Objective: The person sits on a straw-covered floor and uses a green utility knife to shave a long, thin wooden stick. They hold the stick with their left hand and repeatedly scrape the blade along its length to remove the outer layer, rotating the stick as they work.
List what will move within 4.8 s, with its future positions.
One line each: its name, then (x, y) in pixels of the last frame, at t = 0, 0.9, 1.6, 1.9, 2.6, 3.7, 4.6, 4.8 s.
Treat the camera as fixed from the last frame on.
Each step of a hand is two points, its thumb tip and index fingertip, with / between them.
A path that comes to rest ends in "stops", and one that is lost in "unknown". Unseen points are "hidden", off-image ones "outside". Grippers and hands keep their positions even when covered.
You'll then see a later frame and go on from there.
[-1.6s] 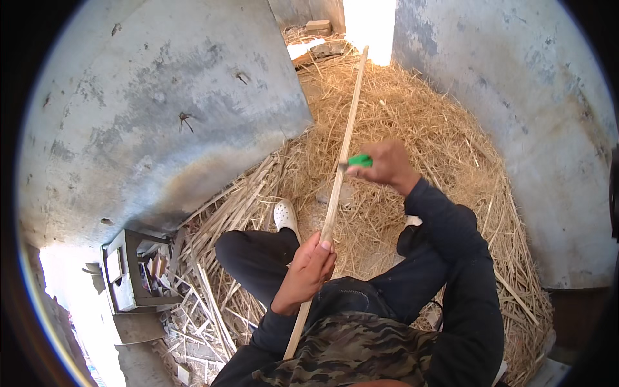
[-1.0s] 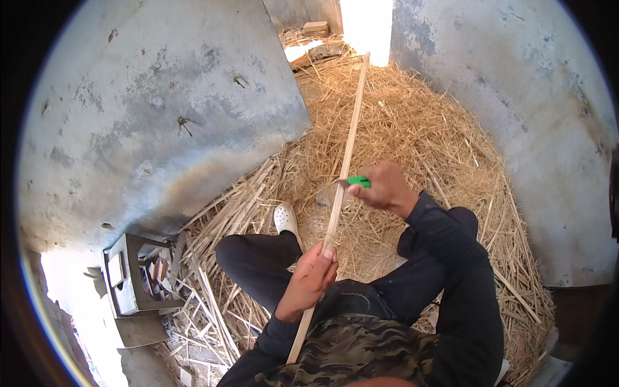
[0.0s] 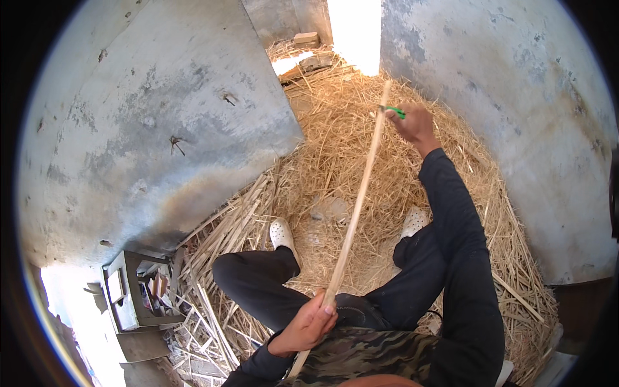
long thin wooden stick: (352, 227) (326, 221) (332, 223) (357, 235) (324, 215) (325, 235) (330, 244) (326, 240)
green utility knife: (395, 111) (347, 204) (363, 165) (403, 117) (349, 198) (352, 177) (360, 168) (351, 196)
left hand: (331, 305)/(332, 314) (324, 262)/(329, 271) (328, 271)/(327, 281) (342, 299)/(339, 306) (323, 262)/(325, 273) (323, 279)/(326, 284) (327, 291)/(329, 298) (322, 292)/(325, 300)
right hand: (383, 115)/(399, 126) (340, 216)/(360, 199) (350, 172)/(379, 162) (392, 118)/(407, 126) (338, 211)/(362, 196) (338, 186)/(357, 184) (347, 178)/(363, 182) (338, 207)/(357, 199)

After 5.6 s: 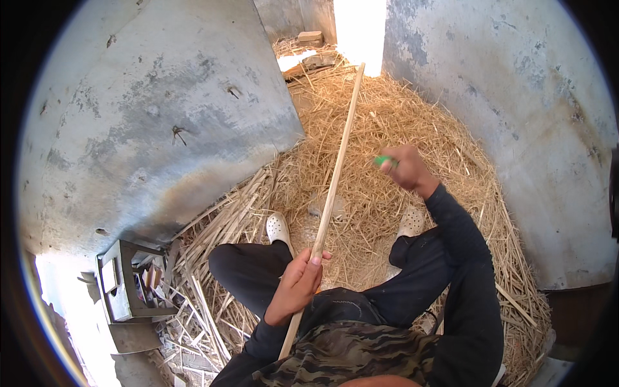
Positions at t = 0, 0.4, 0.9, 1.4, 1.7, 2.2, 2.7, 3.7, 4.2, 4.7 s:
long thin wooden stick: (328, 211) (320, 211) (313, 212) (322, 220) (326, 217) (334, 223) (350, 232) (351, 232) (314, 229) (329, 214)
green utility knife: (385, 161) (351, 184) (335, 199) (350, 176) (352, 176) (375, 132) (405, 110) (405, 119) (384, 146) (360, 177)
left hand: (320, 256)/(329, 260) (316, 256)/(324, 260) (309, 255)/(318, 259) (318, 268)/(326, 271) (320, 263)/(326, 268) (323, 285)/(327, 290) (325, 306)/(329, 309) (330, 311)/(328, 310) (307, 281)/(314, 281) (330, 242)/(336, 241)
right hand: (375, 168)/(393, 168) (337, 201)/(366, 181) (322, 218)/(352, 196) (337, 185)/(349, 179) (338, 188)/(364, 181) (361, 137)/(385, 142) (393, 110)/(413, 120) (392, 114)/(407, 134) (430, 126)/(441, 150) (347, 191)/(371, 181)

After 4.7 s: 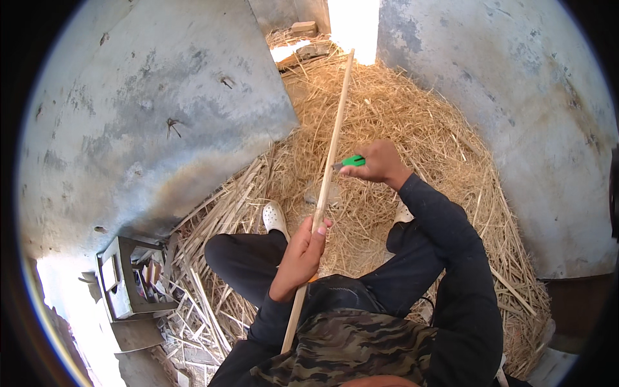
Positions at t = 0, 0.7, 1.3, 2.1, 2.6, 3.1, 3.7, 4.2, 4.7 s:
long thin wooden stick: (322, 198) (322, 198) (322, 198) (329, 210) (364, 222) (321, 189) (314, 200) (317, 207) (315, 216)
green utility knife: (353, 162) (341, 158) (348, 147) (364, 130) (353, 153) (342, 179) (333, 188) (351, 134) (345, 156)
right hand: (341, 176)/(365, 165) (328, 168)/(357, 167) (335, 149)/(362, 153) (349, 136)/(374, 141) (418, 89)/(428, 114) (329, 191)/(357, 183) (321, 198)/(349, 188) (333, 145)/(359, 149) (328, 169)/(354, 166)

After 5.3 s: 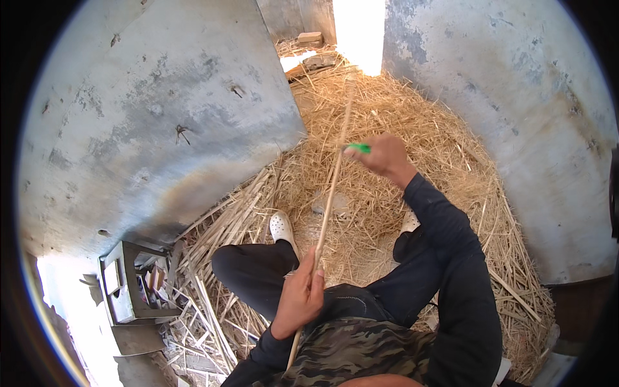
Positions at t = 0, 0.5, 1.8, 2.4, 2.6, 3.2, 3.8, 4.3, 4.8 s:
long thin wooden stick: (325, 224) (346, 224) (319, 208) (332, 210) (327, 212) (384, 232) (327, 203) (332, 210) (344, 221)
green utility knife: (359, 148) (390, 110) (343, 179) (361, 159) (350, 174) (352, 168) (355, 162) (363, 144) (380, 128)
left hand: (321, 273)/(313, 247) (332, 297)/(325, 270) (317, 251)/(325, 234) (327, 258)/(334, 240) (324, 260)/(331, 242) (347, 305)/(358, 287) (321, 247)/(328, 228) (327, 259)/(334, 241) (331, 278)/(338, 260)
right hand: (345, 155)/(372, 160) (376, 112)/(401, 122) (330, 192)/(359, 178) (344, 173)/(368, 174) (337, 188)/(364, 179) (419, 98)/(429, 118) (339, 180)/(368, 171) (347, 161)/(372, 160) (366, 134)/(391, 147)

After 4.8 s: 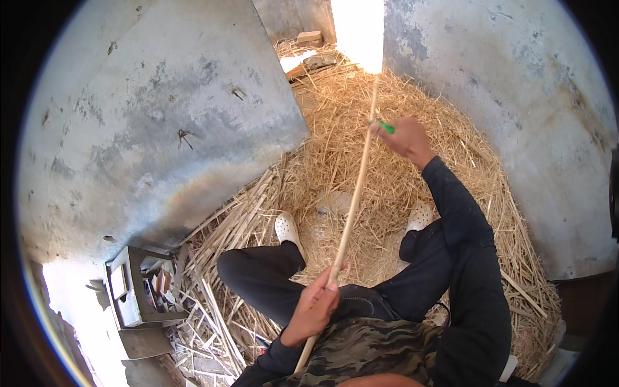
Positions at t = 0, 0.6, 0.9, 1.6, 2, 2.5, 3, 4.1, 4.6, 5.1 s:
long thin wooden stick: (350, 223) (359, 240) (320, 248) (331, 212) (327, 212) (336, 215) (360, 223) (337, 205) (340, 213) (341, 213)
green utility knife: (385, 127) (404, 115) (393, 130) (353, 184) (349, 187) (369, 146) (403, 108) (363, 189) (366, 160) (366, 168)
left hand: (338, 281)/(344, 262) (341, 301)/(349, 284) (313, 315)/(321, 300) (323, 247)/(336, 255) (326, 253)/(335, 262) (330, 266)/(338, 274) (342, 294)/(348, 300) (328, 253)/(338, 262) (326, 257)/(336, 269) (328, 255)/(338, 269)
right hand: (371, 133)/(396, 146) (393, 114)/(414, 128) (438, 118)/(450, 134) (340, 197)/(367, 186) (338, 194)/(366, 184) (357, 153)/(385, 148) (389, 108)/(406, 119) (356, 195)/(376, 185) (351, 173)/(369, 172) (354, 176)/(377, 168)

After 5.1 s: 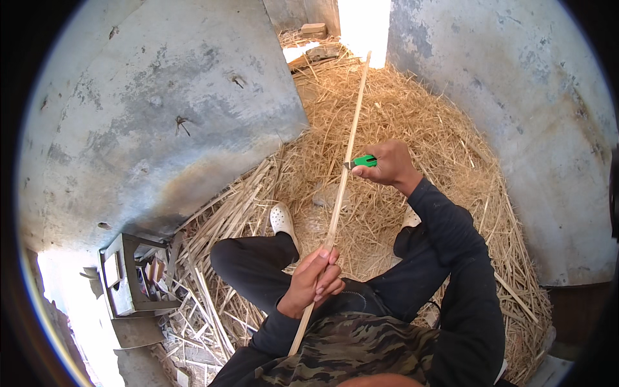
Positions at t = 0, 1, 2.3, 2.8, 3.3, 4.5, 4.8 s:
long thin wooden stick: (338, 206) (359, 226) (338, 203) (341, 205) (345, 210) (328, 198) (331, 205)
green utility knife: (364, 162) (413, 107) (365, 147) (368, 153) (374, 142) (360, 179) (354, 173)
left hand: (323, 248)/(332, 262) (330, 293)/(334, 307) (331, 247)/(337, 259) (330, 248)/(337, 261) (331, 262)/(336, 275) (321, 248)/(327, 259) (325, 254)/(329, 265)
right hand: (352, 168)/(376, 162) (403, 109)/(424, 119) (354, 152)/(375, 155) (358, 159)/(382, 156) (367, 153)/(386, 152) (351, 189)/(376, 178) (344, 178)/(369, 171)

